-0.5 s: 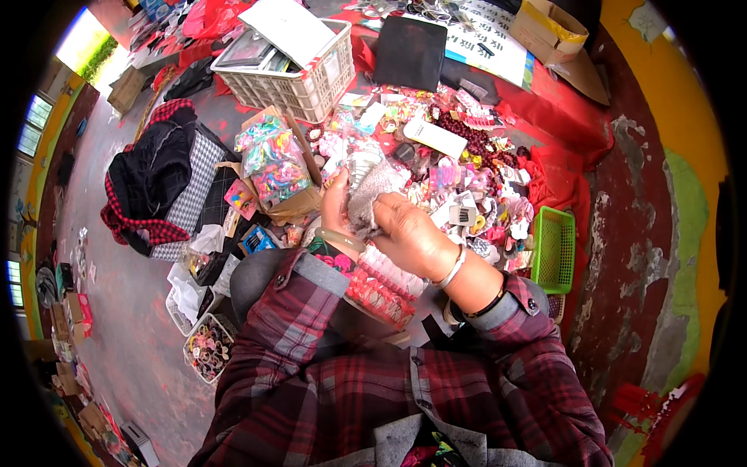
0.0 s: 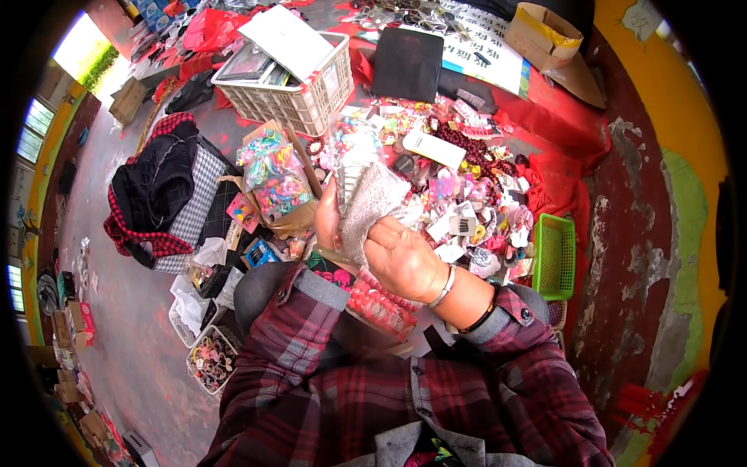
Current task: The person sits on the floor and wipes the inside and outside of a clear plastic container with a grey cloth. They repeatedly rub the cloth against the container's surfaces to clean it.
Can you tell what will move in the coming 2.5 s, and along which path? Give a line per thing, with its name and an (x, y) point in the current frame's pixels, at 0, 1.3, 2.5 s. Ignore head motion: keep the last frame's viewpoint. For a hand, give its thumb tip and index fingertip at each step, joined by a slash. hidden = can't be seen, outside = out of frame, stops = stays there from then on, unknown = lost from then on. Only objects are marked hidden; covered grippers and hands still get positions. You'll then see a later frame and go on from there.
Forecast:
grey cloth: (371, 207) (367, 233) (363, 217)
clear plastic container: (355, 167) (363, 172) (375, 159)
right hand: (375, 262)/(369, 252) (378, 289)/(371, 278) (367, 282)/(368, 252)

